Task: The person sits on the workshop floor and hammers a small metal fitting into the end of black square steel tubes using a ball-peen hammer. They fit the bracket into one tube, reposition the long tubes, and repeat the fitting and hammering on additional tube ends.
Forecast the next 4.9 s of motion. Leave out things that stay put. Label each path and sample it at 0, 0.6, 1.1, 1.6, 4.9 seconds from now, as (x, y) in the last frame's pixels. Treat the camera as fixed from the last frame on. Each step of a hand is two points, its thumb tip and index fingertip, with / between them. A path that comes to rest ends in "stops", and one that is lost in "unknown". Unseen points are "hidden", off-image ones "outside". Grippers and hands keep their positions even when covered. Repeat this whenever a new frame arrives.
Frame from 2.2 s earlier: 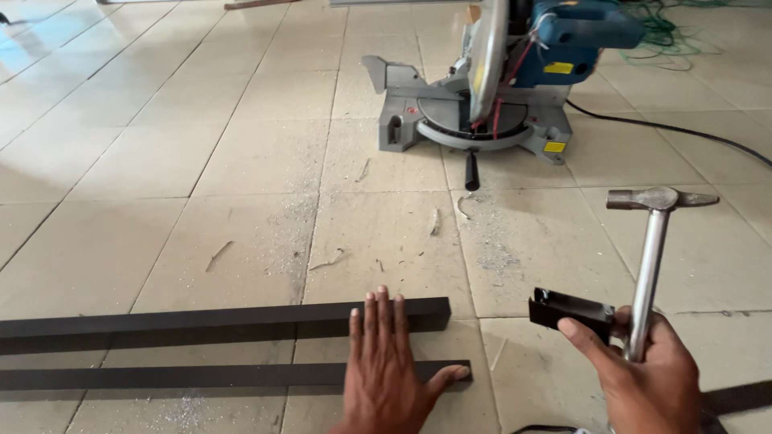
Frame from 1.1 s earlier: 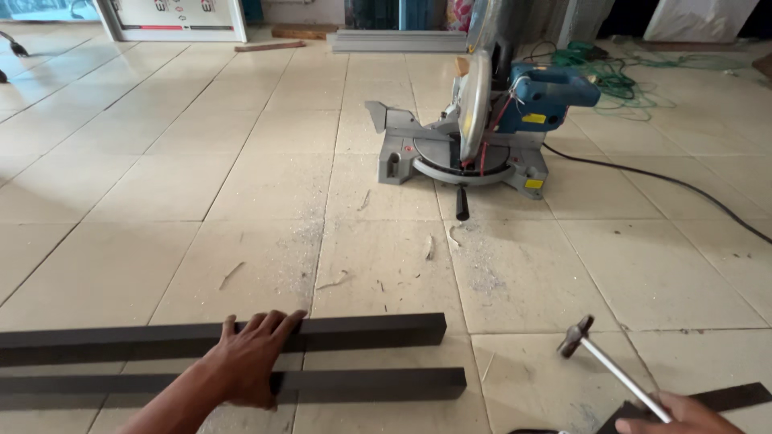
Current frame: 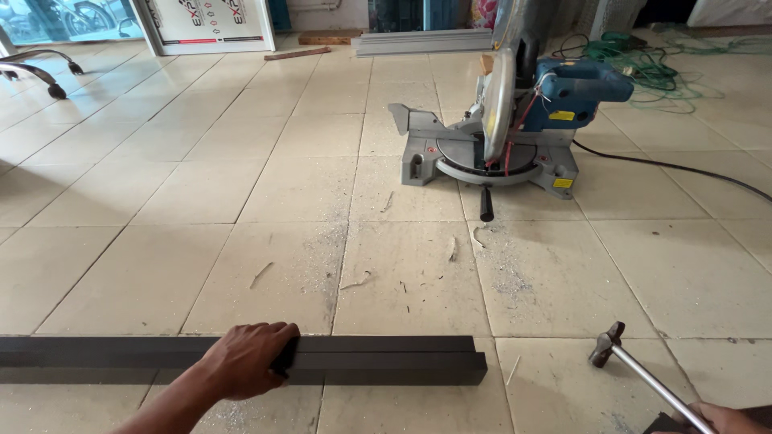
black square tube: (199, 345) (407, 303) (473, 309) (486, 303) (470, 306)
black square tube: (187, 364) (405, 323) (472, 330) (493, 323) (478, 325)
steel-handled hammer: (645, 376) (722, 408) outside (691, 431) (691, 431)
small black metal bracket: (666, 426) outside outside outside hidden
black power cord: (682, 168) (682, 168) (682, 168) (682, 168) (717, 201)
left hand: (280, 379)/(287, 349) (466, 334)/(459, 294) (557, 334)/(565, 286) (460, 343)/(442, 297) (457, 343)/(440, 297)
right hand: (651, 424)/(673, 416) outside outside unknown

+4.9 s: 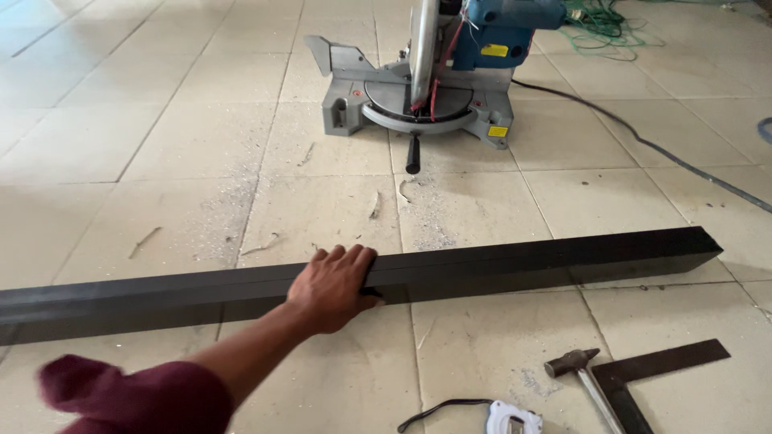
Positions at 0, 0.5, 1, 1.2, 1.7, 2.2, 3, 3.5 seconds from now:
black square tube: (380, 263) (364, 261) (315, 269) (305, 269) (366, 271) (366, 267) (356, 265) (399, 267)
black square tube: (386, 285) (368, 284) (337, 288) (333, 288) (378, 296) (383, 292) (374, 294) (419, 293)
black power cord: (645, 142) (523, 189) (511, 179) stops
left hand: (384, 302)/(369, 255) (466, 290)/(453, 236) (180, 317)/(184, 272) (170, 310)/(170, 267) (323, 308)/(327, 266) (138, 329)/(143, 287) (238, 318)/(220, 299) (150, 342)/(155, 299)
right hand: (701, 349)/(715, 329) (559, 314)/(585, 289) (461, 296)/(464, 241) (448, 292)/(447, 243) (464, 305)/(464, 252) (519, 299)/(513, 255) (483, 301)/(477, 249) (511, 298)/(504, 248)

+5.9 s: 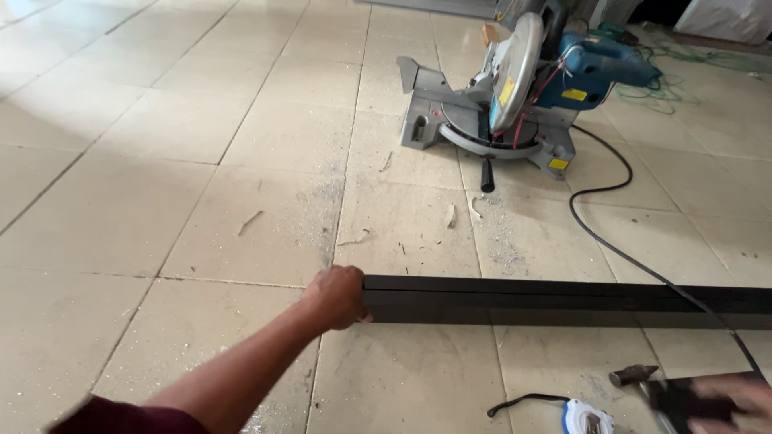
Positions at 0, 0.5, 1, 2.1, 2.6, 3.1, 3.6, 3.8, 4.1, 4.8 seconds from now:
black square tube: (567, 289) (512, 291) stops
black square tube: (567, 310) (552, 313) (576, 315) (538, 319) stops
small black metal bracket: hidden (450, 300) (464, 298) (431, 297) (367, 260) (390, 306) (436, 311) (426, 310) (433, 310) (454, 308)
left hand: (367, 321)/(352, 300) (338, 333)/(332, 293) (353, 339)/(340, 312) (429, 318)/(412, 294) (376, 298)/(367, 286) (385, 322)/(386, 299) (428, 330)/(425, 297) (410, 332)/(406, 301) (411, 332)/(404, 306) (384, 297)/(395, 278)

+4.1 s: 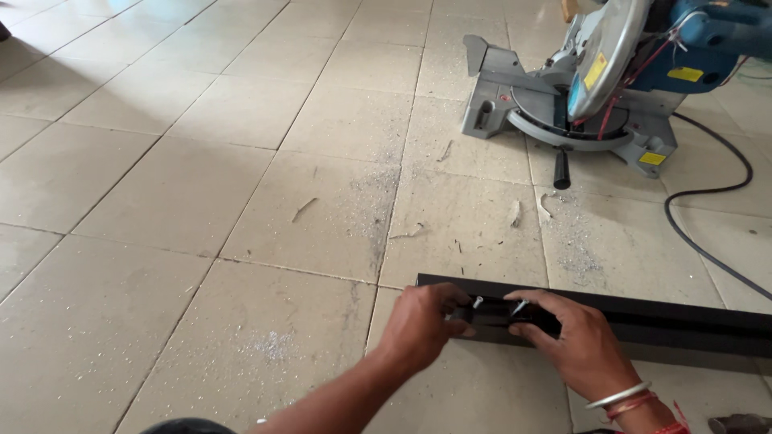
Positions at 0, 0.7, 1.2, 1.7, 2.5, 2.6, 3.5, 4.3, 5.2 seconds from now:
black square tube: (597, 306) (597, 306) (613, 289) (563, 284) stops
small black metal bracket: (497, 312) (520, 312) stops
left hand: (470, 333)/(464, 304) (443, 293)/(455, 274) (434, 263)/(441, 256) (478, 342)/(472, 298) (497, 333)/(485, 303) stops
right hand: (508, 327)/(512, 293) (523, 327)/(531, 291) (526, 335)/(531, 296) (525, 328)/(534, 297) (528, 330)/(537, 301) (530, 331)/(538, 302) (533, 332)/(541, 303) (528, 337)/(536, 300) (523, 332)/(531, 299)

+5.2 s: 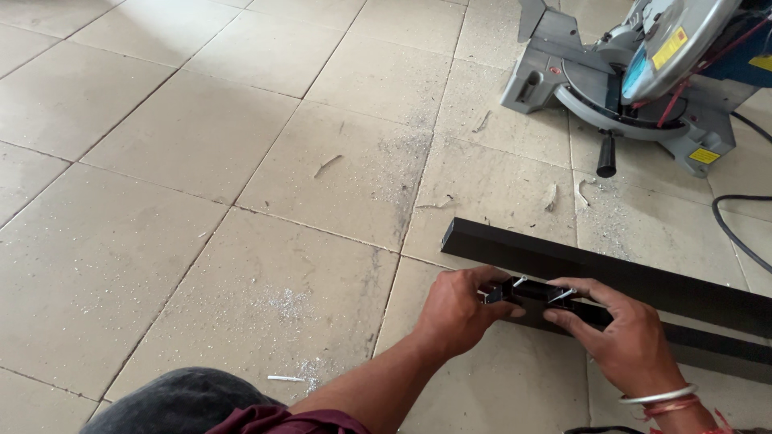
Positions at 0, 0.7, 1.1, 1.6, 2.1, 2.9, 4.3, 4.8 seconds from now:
right hand: (543, 316)/(555, 285) (545, 316)/(557, 288) (545, 315)/(557, 287) (547, 317)/(559, 291) (548, 315)/(560, 286) (551, 313)/(559, 282) (661, 342)/(680, 312) outside

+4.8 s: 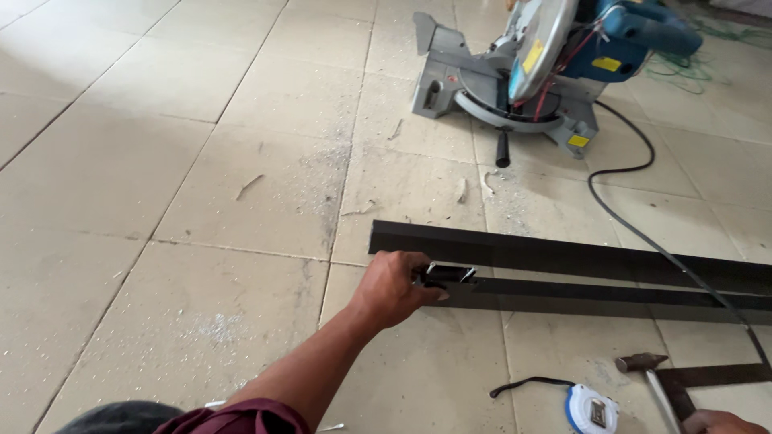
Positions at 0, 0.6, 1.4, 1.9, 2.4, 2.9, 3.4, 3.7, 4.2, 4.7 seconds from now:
steel-handled hammer: (661, 398) (697, 299) (543, 292) (537, 287) (479, 289) (559, 278) (586, 273) (665, 271) (636, 266) (624, 267)
small black metal bracket: (448, 275) (446, 274) (446, 275) (448, 274) (440, 275) (453, 265) (521, 319) (582, 304) (564, 297) (551, 296)
left hand: (442, 296)/(427, 275) (440, 296)/(424, 276) (442, 295)/(426, 275) (440, 296)/(425, 276) (442, 295)/(427, 274) (452, 283)/(434, 263) (502, 341)/(504, 301) (519, 378)/(505, 286) (396, 318)/(379, 252) (415, 299)/(410, 277)
right hand: (666, 402)/(679, 395) (679, 347)/(686, 324) (562, 345)/(568, 300) (557, 345)/(561, 299) (514, 332)/(519, 282) (546, 325)/(546, 332) (526, 336)/(560, 326) (581, 326)/(621, 329) (562, 312)/(600, 318) (565, 308)/(587, 307)

